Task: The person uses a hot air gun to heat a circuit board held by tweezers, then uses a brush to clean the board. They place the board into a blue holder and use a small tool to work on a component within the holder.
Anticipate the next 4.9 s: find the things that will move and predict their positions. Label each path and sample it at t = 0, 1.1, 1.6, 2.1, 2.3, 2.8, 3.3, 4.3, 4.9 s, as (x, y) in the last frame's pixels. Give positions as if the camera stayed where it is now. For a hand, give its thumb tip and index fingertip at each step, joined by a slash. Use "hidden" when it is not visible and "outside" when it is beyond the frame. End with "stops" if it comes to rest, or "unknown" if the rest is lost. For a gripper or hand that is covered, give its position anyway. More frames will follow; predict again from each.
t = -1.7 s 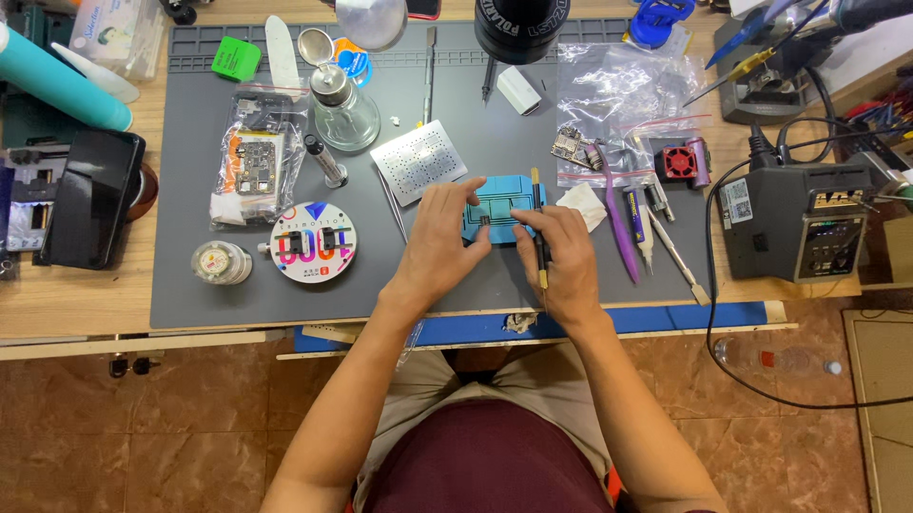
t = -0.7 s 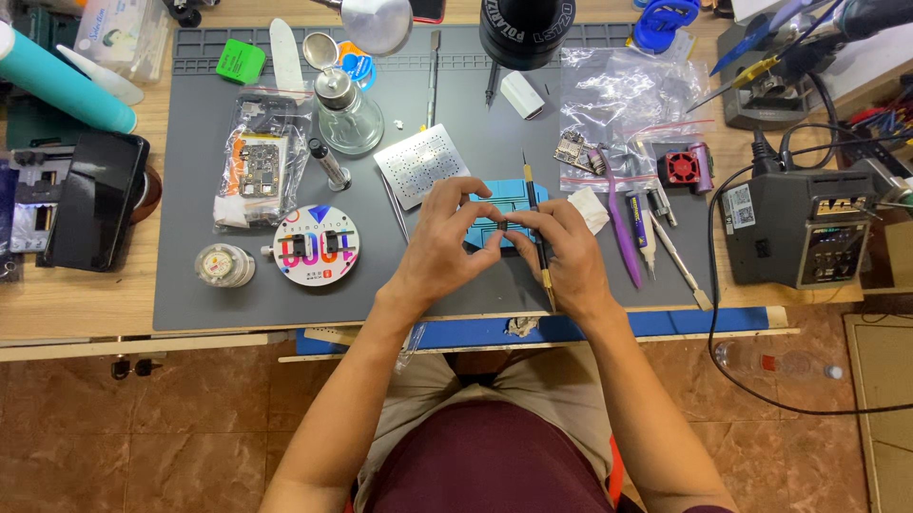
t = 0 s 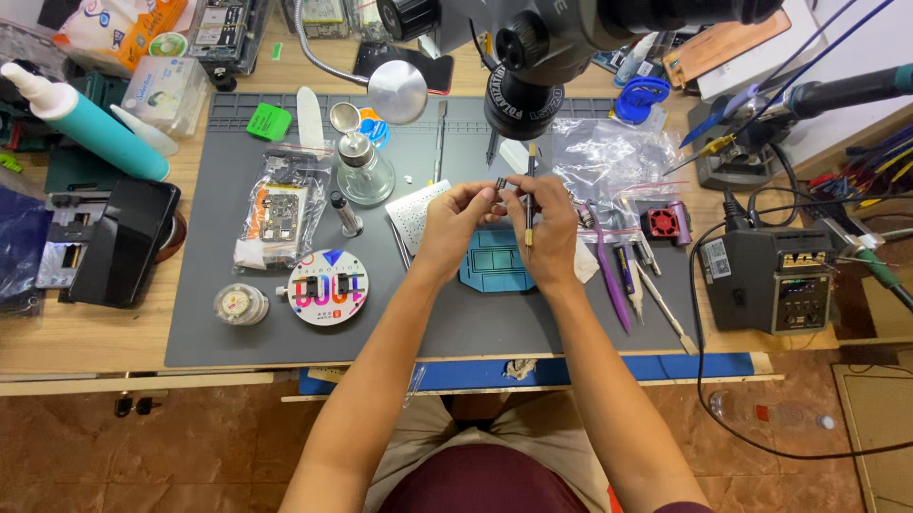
black and gold precision knife: (529, 197) (524, 202) (525, 205) (526, 205) (527, 205) (541, 209) (586, 274) (564, 299) (561, 290)
left hand: (491, 191)/(499, 184) (490, 195)/(495, 176) (490, 194)/(496, 178) (490, 195)/(496, 178) (491, 195)/(497, 179) (488, 203)/(491, 191) (497, 188)/(494, 183) (496, 175)/(500, 172) (496, 173)/(498, 170)
right hand: (505, 191)/(510, 178) (504, 194)/(504, 178) (505, 195)/(504, 177) (507, 196)/(506, 179) (508, 196)/(507, 179) (525, 207)/(523, 186) (570, 251)/(566, 233) (546, 285)/(543, 264) (542, 282)/(540, 262)

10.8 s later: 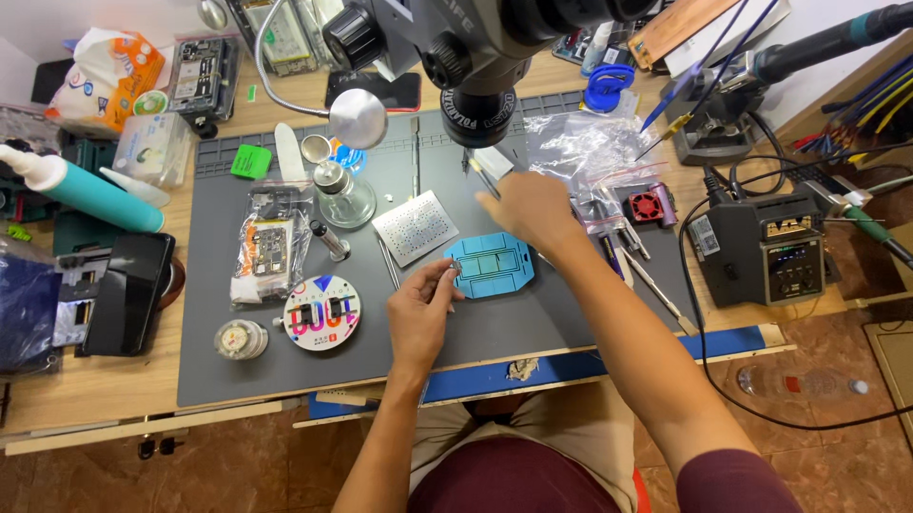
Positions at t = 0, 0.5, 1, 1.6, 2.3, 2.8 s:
small dark chip: (455, 266) (467, 252) (472, 265) (461, 217) (471, 222) (471, 222)
black and gold precision knife: (484, 177) (467, 187) stops
perforated metal stencil plate: (415, 228) (415, 228) (415, 228) (417, 223) (475, 276) (474, 275)
left hand: (450, 272)/(451, 259) (460, 260)/(463, 248) (464, 270)/(468, 255) (416, 257)/(385, 206) (477, 310)/(447, 257) (480, 314)/(446, 264)
right hand: (485, 194)/(513, 212) (484, 264)/(476, 243) (483, 269)/(476, 259) (470, 223)/(467, 216) (603, 270)/(604, 258) (600, 272)/(608, 263)

